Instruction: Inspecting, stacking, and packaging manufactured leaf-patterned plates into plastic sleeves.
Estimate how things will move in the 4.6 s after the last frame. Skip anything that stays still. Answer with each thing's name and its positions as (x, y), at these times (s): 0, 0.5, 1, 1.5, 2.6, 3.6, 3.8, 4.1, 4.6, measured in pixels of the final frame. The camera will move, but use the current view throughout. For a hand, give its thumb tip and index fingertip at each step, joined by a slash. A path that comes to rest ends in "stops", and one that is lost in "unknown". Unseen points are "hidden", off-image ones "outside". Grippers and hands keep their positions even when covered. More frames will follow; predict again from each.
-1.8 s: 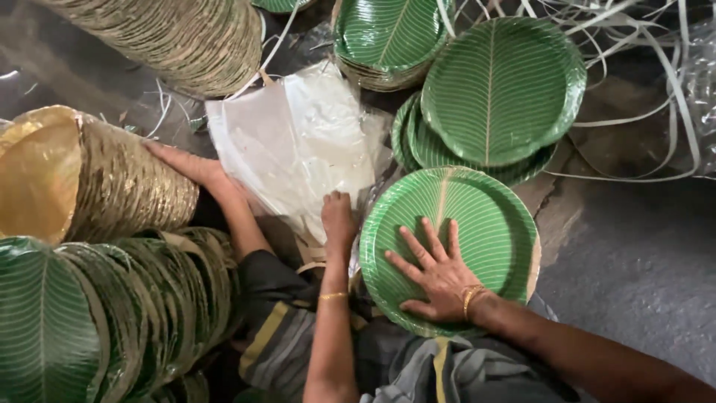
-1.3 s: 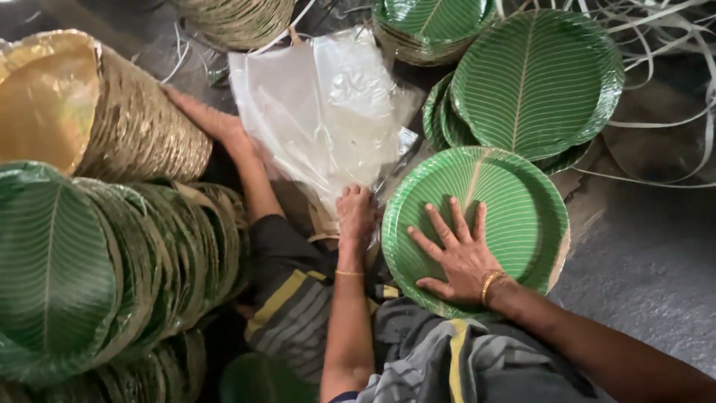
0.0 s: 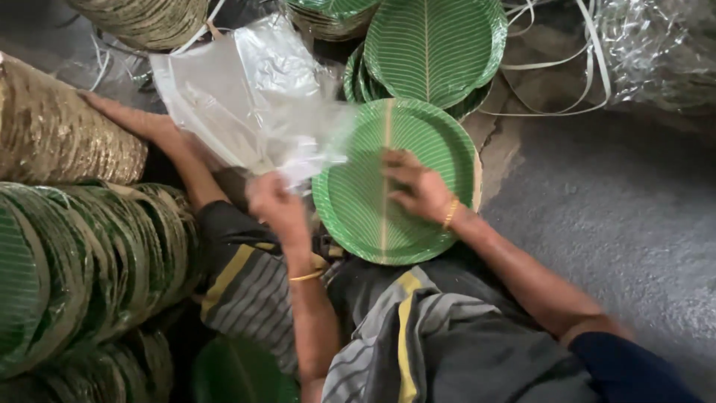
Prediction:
stack of green leaf-patterned plates: (396, 181) (400, 197) (405, 184) (402, 162) (387, 193) stops
clear plastic sleeve: (300, 134) (271, 182) (271, 182) (271, 182) (344, 175) (350, 189) (352, 193) (359, 200) (343, 193)
left hand: (285, 187)/(282, 182) (315, 168)/(317, 173) (341, 194)/(337, 196) (343, 182)/(335, 172) (391, 226)/(364, 182) (282, 225)/(229, 187) (282, 232)/(209, 193) (263, 217)/(269, 207) (276, 224)/(249, 211)
right hand: (393, 207)/(383, 174) (370, 222)/(385, 165) (378, 213)/(369, 159) (377, 182)/(368, 169) (415, 152)/(369, 156) (463, 151)/(454, 141) (461, 160)/(451, 159) (447, 179)/(433, 172) (403, 182)/(404, 137)

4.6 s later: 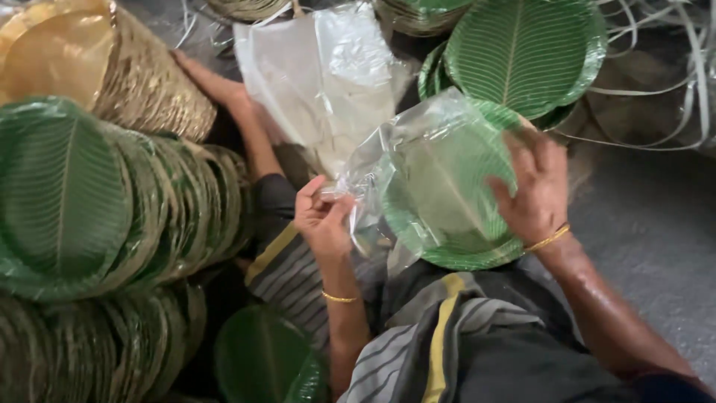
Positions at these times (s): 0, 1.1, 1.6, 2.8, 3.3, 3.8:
clear plastic sleeve: (416, 179) (315, 209) (318, 237) (314, 215) (391, 205) (397, 108)
left hand: (345, 195)/(322, 178) (281, 300)/(268, 291) (253, 309)/(278, 293) (205, 243)/(218, 253) (346, 197)/(350, 175) (307, 150)/(306, 144)
right hand: (485, 179)/(502, 134) (375, 42)/(381, 38) (344, 315)/(305, 279) (409, 178)/(408, 166) (456, 193)/(450, 178) (506, 87)/(502, 65)

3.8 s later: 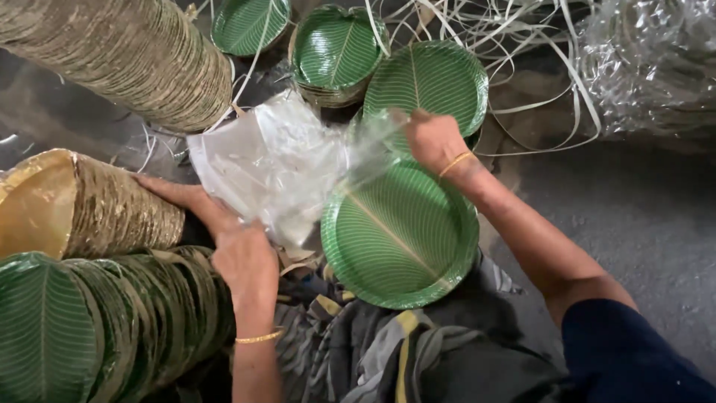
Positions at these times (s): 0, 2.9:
stack of green leaf-patterned plates: (399, 232) (346, 249)
clear plastic sleeve: (330, 174) (363, 259)
left hand: (259, 232)/(258, 226) (372, 317)/(367, 320)
right hand: (413, 131)/(402, 115) (339, 175)/(318, 173)

